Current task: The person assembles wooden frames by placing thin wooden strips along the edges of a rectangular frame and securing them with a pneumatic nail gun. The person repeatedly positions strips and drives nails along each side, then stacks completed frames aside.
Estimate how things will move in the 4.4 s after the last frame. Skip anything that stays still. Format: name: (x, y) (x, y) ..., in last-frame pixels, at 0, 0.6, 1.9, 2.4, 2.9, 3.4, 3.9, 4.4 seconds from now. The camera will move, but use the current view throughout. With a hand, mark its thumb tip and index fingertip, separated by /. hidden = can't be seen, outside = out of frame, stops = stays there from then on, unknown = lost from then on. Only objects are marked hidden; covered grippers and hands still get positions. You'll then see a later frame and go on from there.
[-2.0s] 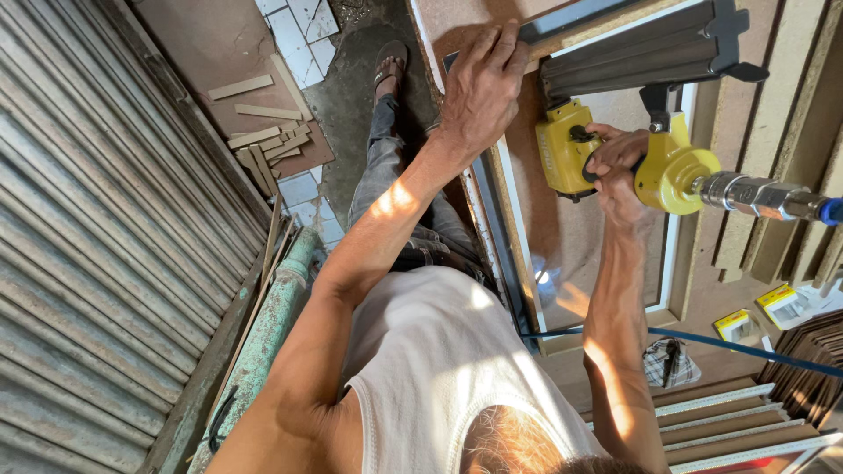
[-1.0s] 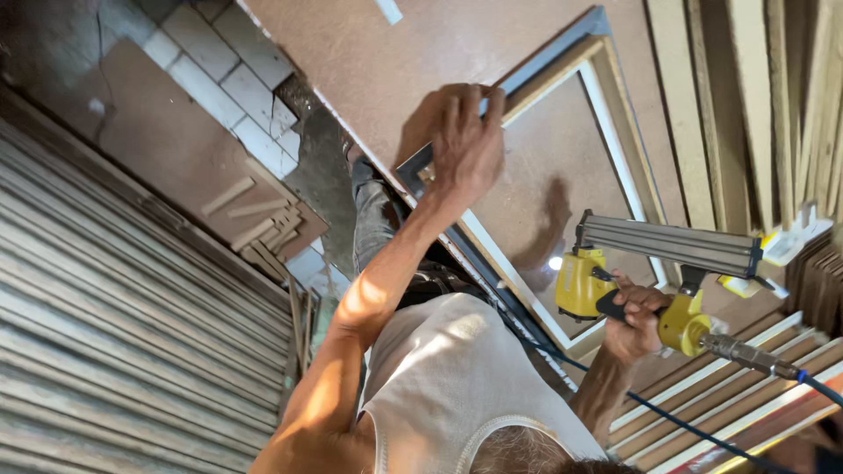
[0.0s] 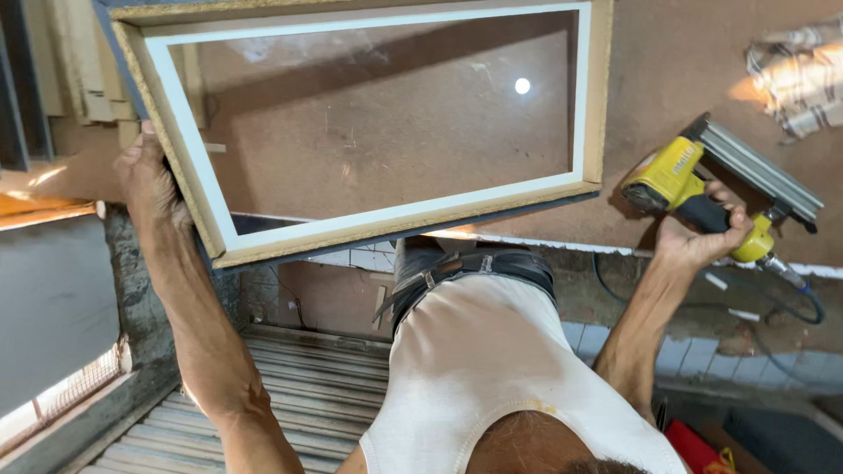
yellow pneumatic nail gun: (718, 195) hidden (681, 163) stops
grey glazed frame with wooden sides: (375, 118) outside outside outside outside outside hidden hidden
grey glazed frame with white border: hidden hidden hidden outside outside outside (417, 0) (438, 120)
short wooden strip: (166, 138) (45, 200) hidden hidden hidden hidden hidden hidden
left hand: (153, 123)/(180, 130) outside outside outside outside unknown
right hand: (744, 213)/(738, 215) (396, 122)/(396, 113) outside outside outside outside (600, 103)/(597, 114) (616, 221)/(616, 220)

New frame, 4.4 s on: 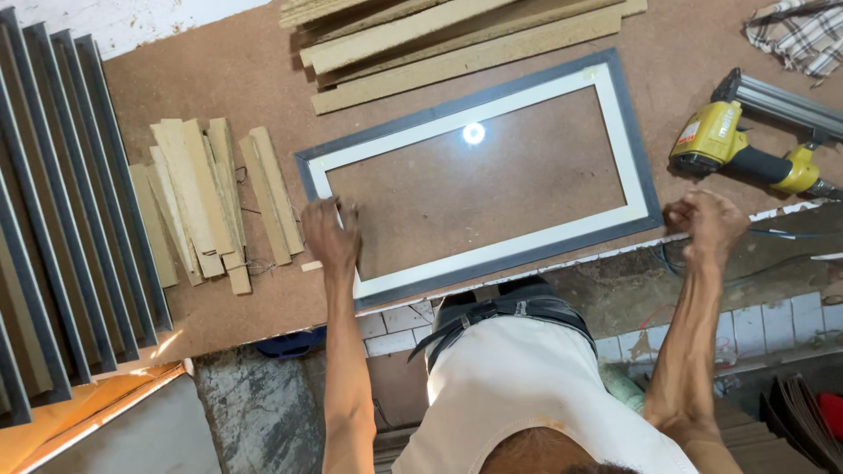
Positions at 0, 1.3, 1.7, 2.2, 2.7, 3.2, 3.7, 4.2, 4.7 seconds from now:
yellow pneumatic nail gun: (753, 142) (743, 110) (739, 104) (733, 101) (726, 106) (726, 106) (725, 115) (685, 133) (699, 137)
long wooden strip: (468, 62) (474, 55) (471, 55) (468, 73) (462, 112) (467, 102) (471, 107) (447, 120) (453, 120)
left hand: (352, 204)/(336, 197) (440, 73)/(446, 54) (456, 71)/(450, 57) (464, 83)/(460, 73) (451, 123)/(451, 114) (450, 112)/(461, 100) (451, 116)/(463, 108) (443, 122)/(454, 110) (447, 118)/(465, 111)
right hand: (697, 194)/(696, 193) (750, 108)/(791, 86) (740, 104)/(765, 89) (734, 101)/(757, 83) (727, 101)/(747, 87) (730, 101)/(742, 93) (733, 103)/(737, 101) (717, 121)/(720, 119) (718, 125)/(732, 116)

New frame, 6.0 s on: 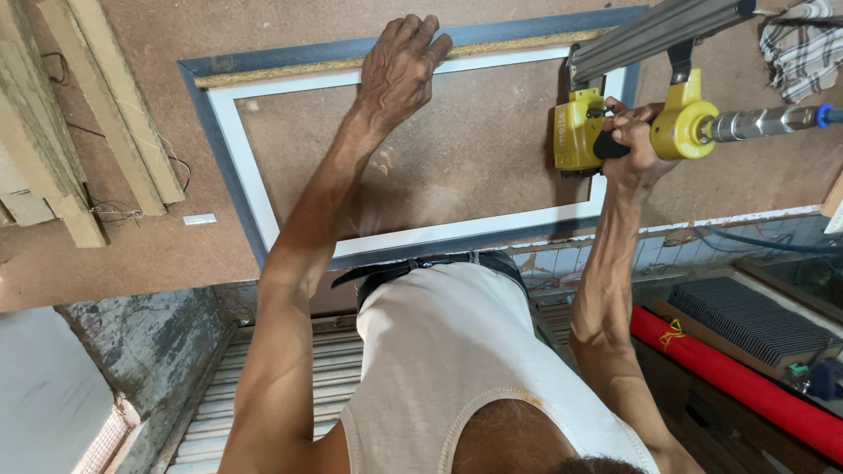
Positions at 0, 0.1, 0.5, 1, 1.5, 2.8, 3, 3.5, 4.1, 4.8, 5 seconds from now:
yellow pneumatic nail gun: (632, 112) (631, 110) (635, 114) (534, 117) (520, 110) (447, 123) (452, 120) (450, 149) (422, 171) (409, 222) (413, 217)
long wooden strip: (408, 58) (406, 58) (410, 59) (423, 55) (409, 50) (488, 42) (490, 39) (462, 52) stops
short wooden strip: (103, 112) (103, 112) (103, 112) (103, 112) (103, 112) (103, 112) (103, 112) (103, 112) (156, 136) (181, 238) (188, 269)
left hand: (427, 50)/(443, 37) (425, 50)/(443, 37) (426, 50)/(446, 38) (422, 51)/(442, 34) (424, 50)/(441, 34) (364, 57)/(382, 41) (367, 61)/(383, 42) (339, 40)/(344, 18) (136, 113)/(103, 99) (156, 289)/(134, 282) (126, 385)/(114, 380)
right hand: (633, 126)/(642, 117) (632, 125)/(642, 115) (636, 133)/(651, 118) (528, 145)/(537, 132) (514, 139)/(524, 124) (447, 144)/(452, 135) (449, 145)/(451, 141) (454, 166)/(457, 160) (429, 186)/(430, 173) (410, 230)/(407, 220) (416, 228)/(411, 218)

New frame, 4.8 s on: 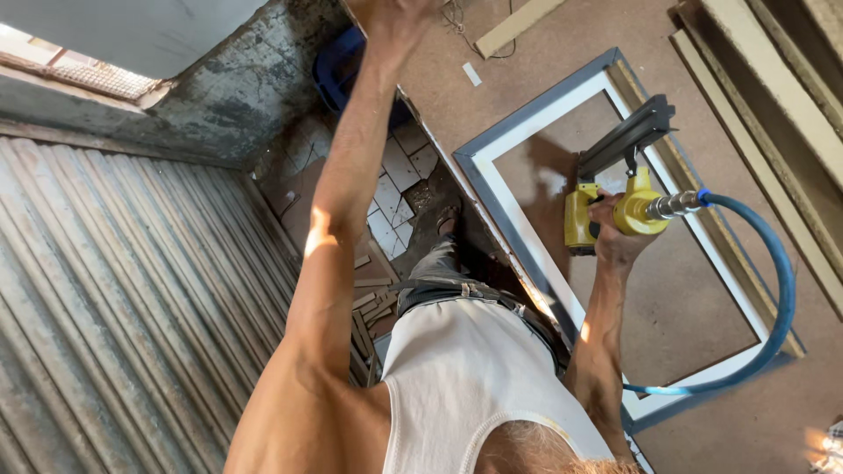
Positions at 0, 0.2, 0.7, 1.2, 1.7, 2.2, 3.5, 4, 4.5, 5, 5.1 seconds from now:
yellow pneumatic nail gun: (616, 195) (619, 196) (636, 194) (647, 189) (655, 182) (665, 82) (603, 88) (573, 95) (585, 109) (759, 374) (760, 437)
grey glazed frame with white border: (626, 244) (626, 244) (626, 244) (626, 244) (626, 244) (626, 244) (626, 244) (626, 244) (626, 244) (625, 203) (632, 214)
long wooden strip: (705, 208) (705, 208) (705, 208) (705, 208) (705, 208) (705, 208) (705, 208) (705, 208) (705, 208) (729, 164) (730, 183)
short wooden strip: outside (458, 16) (393, 73) (518, 59) (514, 52) (511, 42) (512, 23) (501, 42) (516, 39) (547, 72) (575, 74)
left hand: (443, 23)/(434, 4) (341, 22)/(330, 10) (428, 38)/(429, 25) (541, 79)/(549, 57) (541, 72)/(549, 53) (545, 78)/(553, 48) (510, 94)/(513, 67) (488, 107)/(497, 80) (490, 108)/(498, 80) (569, 69)/(561, 54) (577, 60)/(570, 66)
right hand: (603, 201)/(621, 192) (604, 205)/(621, 195) (619, 209)/(653, 185) (630, 203)/(653, 190) (639, 204)/(659, 191) (662, 114)/(669, 91) (603, 118)/(607, 106) (572, 122)/(575, 108) (578, 140)/(581, 132) (720, 381)/(746, 386) (735, 439)/(761, 452)

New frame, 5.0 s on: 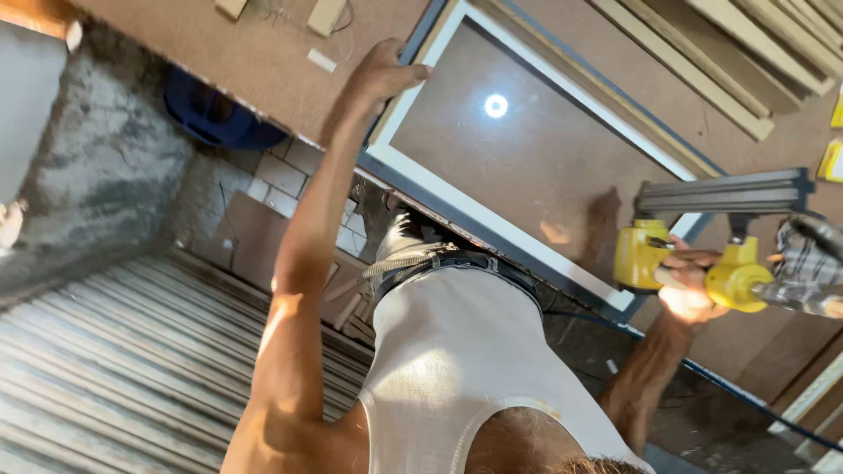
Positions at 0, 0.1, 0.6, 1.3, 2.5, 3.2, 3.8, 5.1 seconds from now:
yellow pneumatic nail gun: (705, 248) (728, 293) (735, 342) (755, 341) (732, 319) (729, 314) (731, 315) (741, 264)
grey glazed frame with white border: (533, 151) (546, 159) (454, 33) (599, 193) (596, 178) stops
long wooden strip: (599, 82) (611, 98) (612, 98) (552, 277) (550, 256) stops
short wooden strip: (406, 82) (427, 71) (566, 164) (730, 274) (709, 247) stops
long wooden strip: (685, 68) (685, 68) (685, 68) (685, 68) (662, 57) (635, 83) (651, 123) (625, 127)
left hand: (424, 62)/(409, 49) (425, 51)/(423, 57) (415, 27)/(417, 30) (687, 225)/(687, 215) (651, 76)/(672, 51) (622, 97)/(631, 85) (627, 117)/(642, 124) (607, 131)/(628, 129)
right hand: (679, 268)/(700, 263) (711, 305)/(734, 305) (727, 347)/(768, 348) (731, 338)/(742, 342) (732, 327)/(740, 329) (726, 323)/(735, 321) (728, 322)/(737, 323) (733, 275)/(744, 272)

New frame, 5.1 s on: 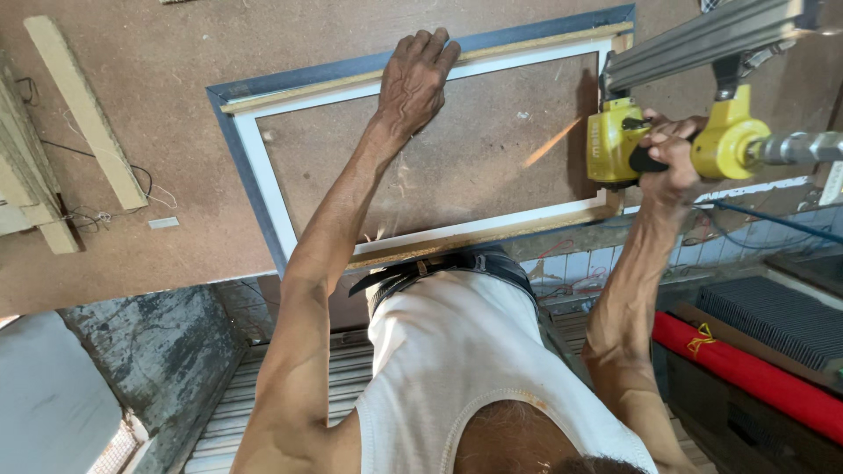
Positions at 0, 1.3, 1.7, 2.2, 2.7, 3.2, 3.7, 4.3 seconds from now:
yellow pneumatic nail gun: (674, 121) (559, 115) (549, 111) (537, 122) (466, 119) (443, 109) (444, 114) (419, 143)
grey glazed frame with white border: (428, 147) (428, 147) (428, 147) (428, 147) (515, 123) (538, 117) stops
long wooden strip: (461, 238) (461, 238) (461, 238) (461, 238) (519, 228) (545, 218) stops
short wooden strip: (619, 112) (619, 112) (619, 112) (619, 112) (704, 96) (736, 84) stops
long wooden strip: (428, 66) (414, 68) (433, 62) (434, 67) (485, 48) (467, 32) (468, 32) (421, 95)
left hand: (431, 64)/(451, 43) (447, 62)/(460, 44) (442, 62)/(452, 47) (438, 65)/(451, 48) (342, 72)/(360, 56) (371, 62)/(380, 47) (377, 63)/(386, 45) (127, 118)/(110, 106)
right hand: (671, 142)/(683, 131) (551, 134)/(561, 122) (539, 134)/(551, 118) (532, 144)/(542, 127) (463, 144)/(469, 130) (436, 134)/(439, 123) (444, 142)/(448, 126) (427, 159)/(428, 146)

